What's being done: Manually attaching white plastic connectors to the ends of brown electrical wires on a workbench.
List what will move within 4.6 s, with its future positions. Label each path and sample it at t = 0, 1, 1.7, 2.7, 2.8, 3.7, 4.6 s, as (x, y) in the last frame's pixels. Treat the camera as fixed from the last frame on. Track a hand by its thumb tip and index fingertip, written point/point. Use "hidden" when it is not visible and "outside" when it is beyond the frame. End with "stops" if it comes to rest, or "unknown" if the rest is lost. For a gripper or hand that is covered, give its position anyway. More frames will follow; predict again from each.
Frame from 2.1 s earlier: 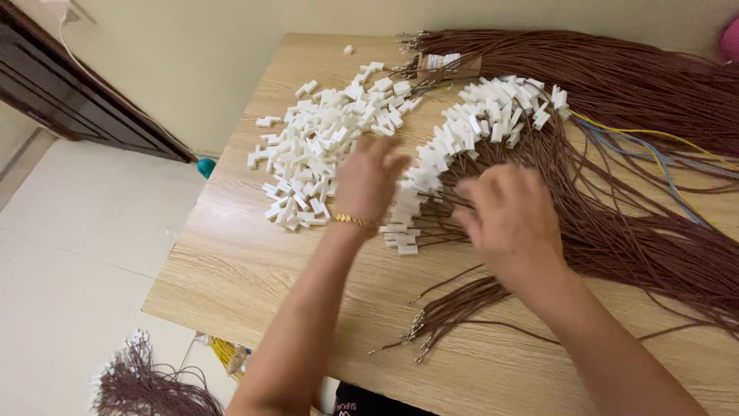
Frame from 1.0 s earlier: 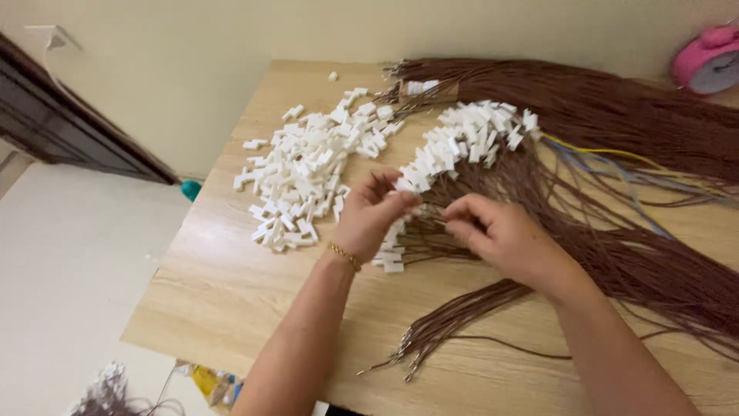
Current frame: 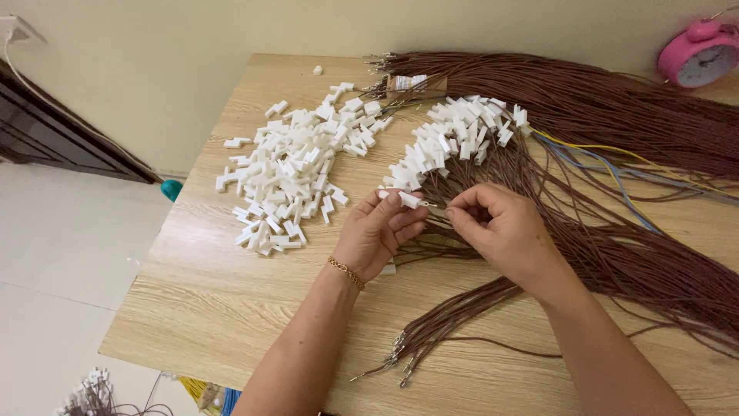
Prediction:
white plastic connector: (402, 199) (407, 210) (415, 213) hidden hidden hidden hidden
white plastic connector: hidden hidden hidden (302, 202) (306, 234) (402, 214) (405, 216)
small bunch of brown wires: hidden hidden hidden (431, 334) (428, 320) (433, 226) (445, 218)
left hand: (393, 197)/(403, 192) (399, 194)/(405, 202) (415, 199)/(412, 210) (325, 190)/(320, 185) (328, 225)/(321, 216) (396, 221)/(398, 204) (388, 208)/(406, 207)
right hand: (451, 213)/(455, 210) (447, 223)/(456, 215) (437, 226)/(446, 221) (427, 344)/(432, 327) (426, 334)/(427, 323) (424, 232)/(423, 229) (433, 222)/(434, 220)

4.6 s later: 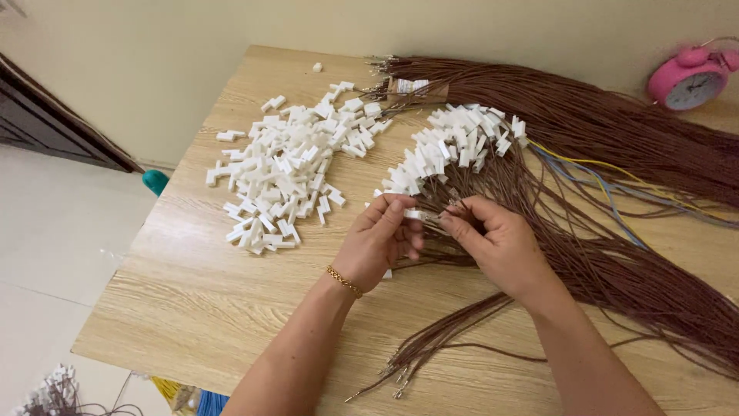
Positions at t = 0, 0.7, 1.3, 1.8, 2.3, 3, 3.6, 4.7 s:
small bunch of brown wires: (457, 217) (464, 215) (464, 221) (453, 221) (446, 225) (481, 193) (477, 205) (468, 208)
left hand: (397, 204)/(414, 205) (399, 200)/(409, 212) (402, 200)/(408, 217) (412, 202)/(413, 221) (412, 204)/(412, 217) (347, 199)/(349, 196) (419, 209)/(426, 195) (402, 199)/(412, 189)
right hand: (445, 221)/(444, 219) (453, 222)/(454, 219) (450, 230)/(457, 226) (440, 229)/(449, 225) (434, 232)/(437, 227) (474, 200)/(472, 192) (459, 212)/(455, 208) (460, 216)/(459, 205)

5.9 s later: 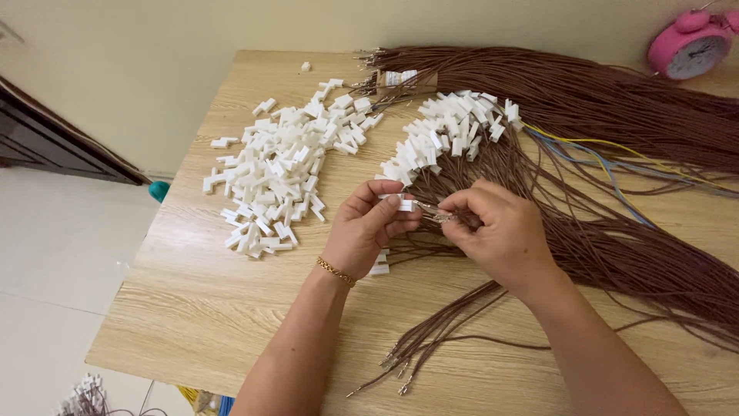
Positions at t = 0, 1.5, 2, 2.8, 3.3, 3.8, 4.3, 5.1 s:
white plastic connector: hidden hidden (335, 198) (417, 208) (409, 193) (409, 198) (416, 201) (415, 199)
small bunch of brown wires: (457, 215) (478, 173) (465, 191) (450, 210) (459, 202) (457, 205) (457, 211) (452, 210)
left hand: (393, 199)/(399, 188) (335, 212)/(326, 209) (333, 208)/(333, 193) (400, 212)/(412, 198) (393, 193)/(394, 182) (402, 198)/(403, 180) (410, 200)/(409, 184) (411, 201)/(409, 186)
right hand: (446, 224)/(446, 207) (477, 180)/(481, 169) (453, 201)/(454, 193) (443, 217)/(441, 214) (446, 207)/(450, 202) (446, 208)/(452, 204) (442, 209)/(446, 209) (437, 212)/(443, 214)

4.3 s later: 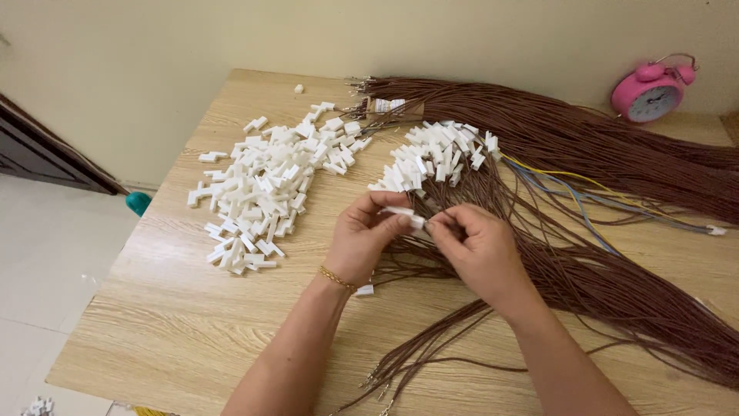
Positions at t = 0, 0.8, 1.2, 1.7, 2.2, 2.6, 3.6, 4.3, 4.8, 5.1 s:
white plastic connector: hidden hidden hidden hidden hidden hidden (362, 193) (398, 209) stops
small bunch of brown wires: (448, 229) (443, 228) (442, 223) (463, 203) (450, 213) (453, 216) (450, 222) stops
left hand: (402, 216)/(401, 200) (403, 217)/(401, 202) (408, 215)/(406, 201) (279, 258)/(277, 238) (305, 253)/(309, 242) (326, 247)/(324, 240) (348, 186)/(348, 171) (391, 210)/(391, 192) (396, 212)/(398, 196) (397, 212)/(399, 194)
right hand: (434, 226)/(437, 226) (429, 229)/(434, 231) (439, 222)/(438, 222) (469, 199)/(470, 195) (450, 217)/(449, 217) (449, 222)/(450, 220) (444, 228)/(443, 221) stops

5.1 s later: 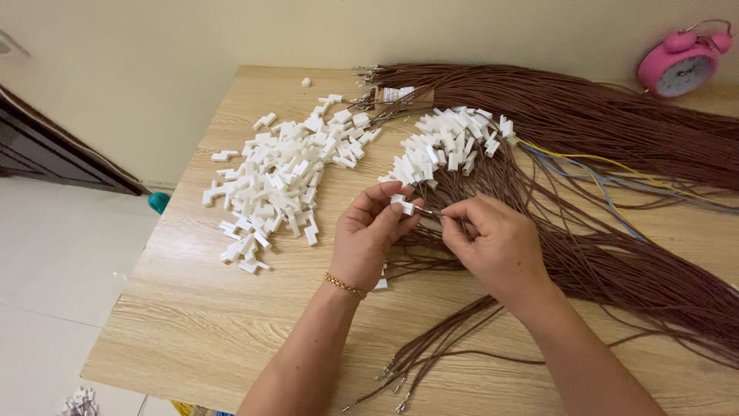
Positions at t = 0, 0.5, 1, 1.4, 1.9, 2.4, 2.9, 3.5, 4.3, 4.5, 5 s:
white plastic connector: (403, 205) (403, 205) (408, 209) (417, 215) (423, 188) hidden hidden hidden hidden hidden hidden
white plastic connector: hidden hidden hidden hidden (353, 213) (353, 213) (353, 213) (353, 213) (353, 213) (351, 208) (346, 197)
small bunch of brown wires: hidden hidden hidden hidden hidden (441, 314) (439, 291) (450, 223) (453, 214) stops
left hand: (398, 206)/(400, 187) (397, 204)/(400, 187) (404, 210)/(408, 191) (413, 214)/(420, 197) (386, 244)/(390, 206) (362, 290)/(366, 257) (331, 297)/(334, 277) (314, 251)/(315, 221) (337, 217)/(356, 192) (348, 216)/(363, 205) (360, 205)/(363, 181)
right hand: (446, 223)/(448, 216) (444, 225)/(447, 220) (443, 224)/(450, 218) (439, 224)/(447, 219) (449, 206)/(450, 201) (442, 333)/(433, 310) (437, 302)/(443, 294) (445, 231)/(448, 225) (452, 223)/(447, 217) (452, 227)/(446, 222) (455, 224)/(452, 218)

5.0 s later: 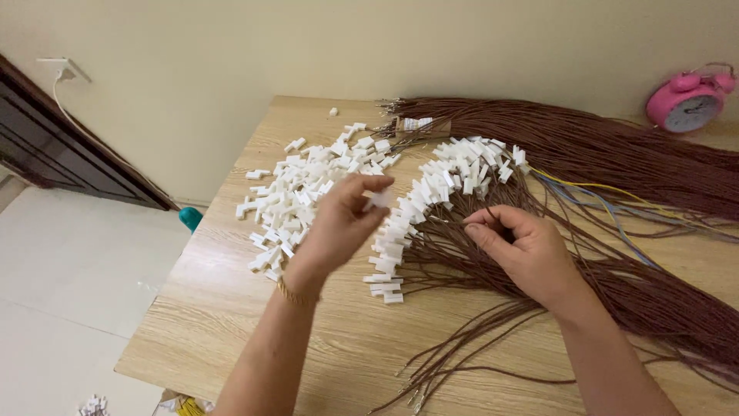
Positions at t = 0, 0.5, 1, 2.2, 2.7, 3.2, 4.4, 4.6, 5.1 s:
white plastic connector: (378, 199) (425, 222) (419, 228) (427, 234) (426, 217) hidden hidden hidden hidden
white plastic connector: hidden hidden hidden hidden hidden (343, 226) (432, 222) stops
small bunch of brown wires: (473, 223) (473, 232) (471, 236) (468, 243) (482, 212) (484, 223) (479, 236) stops
left hand: (386, 210)/(389, 189) (414, 225)/(420, 213) (416, 231)/(418, 217) (428, 236)/(430, 219) (375, 227)/(359, 211) (348, 237)/(341, 221) (419, 215)/(427, 216) (421, 216)/(430, 218) (424, 218)/(430, 219)
right hand: (473, 230)/(470, 225) (465, 237)/(469, 231) (463, 243)/(468, 234) (453, 244)/(460, 239) (485, 219)/(479, 215) (486, 226)/(487, 218) (471, 238)/(477, 234) stops

